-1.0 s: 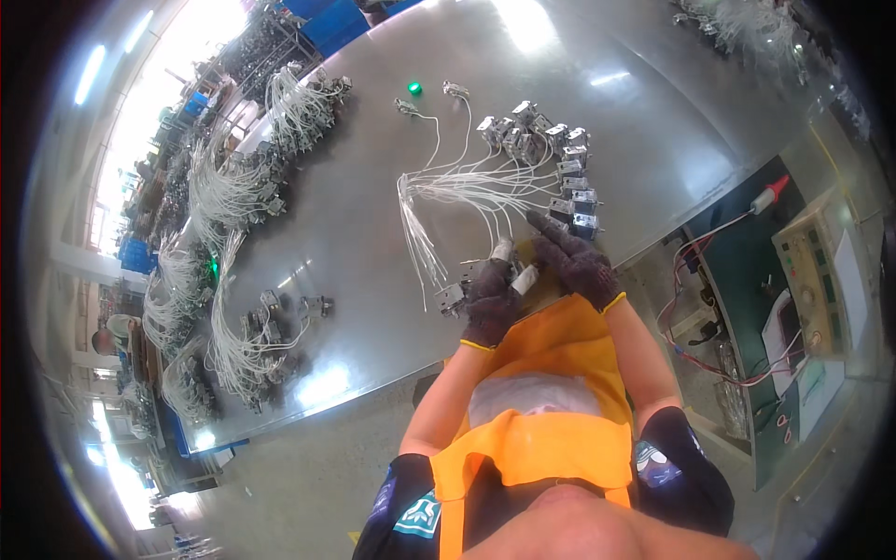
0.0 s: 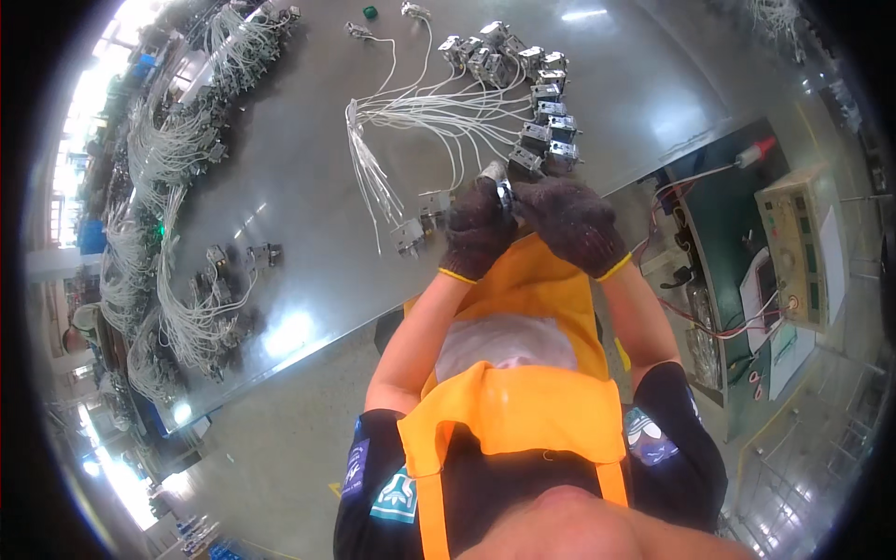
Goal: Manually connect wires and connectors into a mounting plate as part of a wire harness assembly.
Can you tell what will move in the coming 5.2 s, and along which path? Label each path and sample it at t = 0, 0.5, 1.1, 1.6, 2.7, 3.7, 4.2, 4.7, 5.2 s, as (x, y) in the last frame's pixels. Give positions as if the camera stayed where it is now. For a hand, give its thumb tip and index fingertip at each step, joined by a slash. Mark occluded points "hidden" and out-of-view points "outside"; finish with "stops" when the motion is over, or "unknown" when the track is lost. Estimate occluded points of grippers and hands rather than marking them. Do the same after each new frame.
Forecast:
metal switch with white wire: (503, 190) (507, 186) (538, 139) stops
metal switch with white wire: (437, 207) (437, 207) (435, 197) (436, 188) (494, 199) (518, 147) stops
metal switch with white wire: (410, 234) (410, 234) (410, 234) (410, 234) (410, 234) (428, 218) (437, 210) (463, 198) (486, 193)
left hand: (517, 205)/(499, 170) (519, 202)/(505, 181) (450, 213)/(440, 174) (449, 186)/(422, 166) (512, 199)/(480, 172) (442, 232)/(441, 184) (454, 211)/(421, 189) (479, 209)/(461, 176) (508, 189)/(473, 166)
right hand: (517, 207)/(515, 194) (533, 216)/(525, 205) (483, 224)/(473, 187) (487, 210)/(479, 182) (536, 209)/(527, 181) (481, 249)/(471, 218) (463, 221)/(458, 201) (522, 188)/(517, 167) (528, 189)/(519, 168)

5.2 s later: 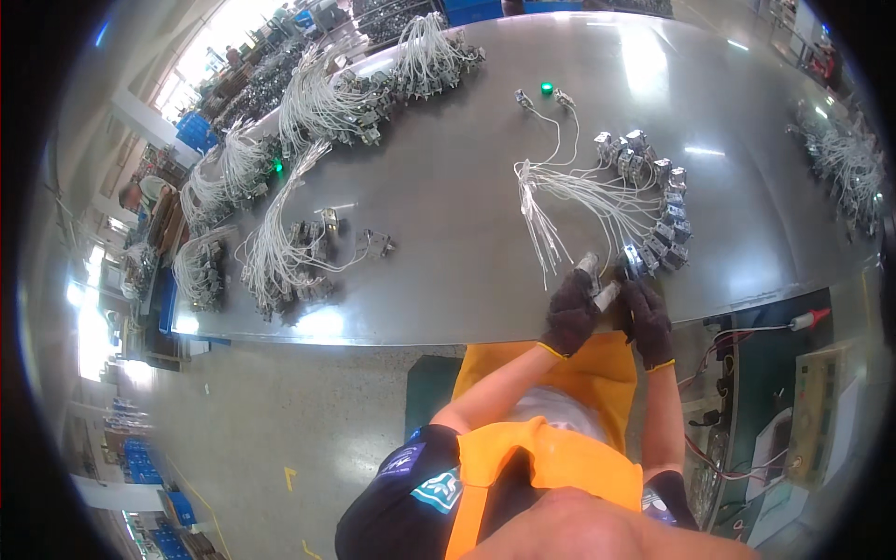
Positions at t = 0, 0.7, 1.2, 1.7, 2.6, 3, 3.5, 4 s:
left hand: (611, 289)/(592, 260) (605, 290)/(598, 264) (608, 303)/(605, 279) (615, 307)/(606, 273) (607, 301)/(604, 283) (589, 281)/(587, 258) (529, 191)/(529, 175) (539, 195)/(540, 199)
right hand: (626, 295)/(624, 276) (613, 308)/(615, 292) (619, 316)/(621, 297) (615, 314)/(617, 308) (619, 314)/(619, 315) (751, 347)/(755, 350) (774, 384)/(777, 379) (799, 368)/(803, 361)

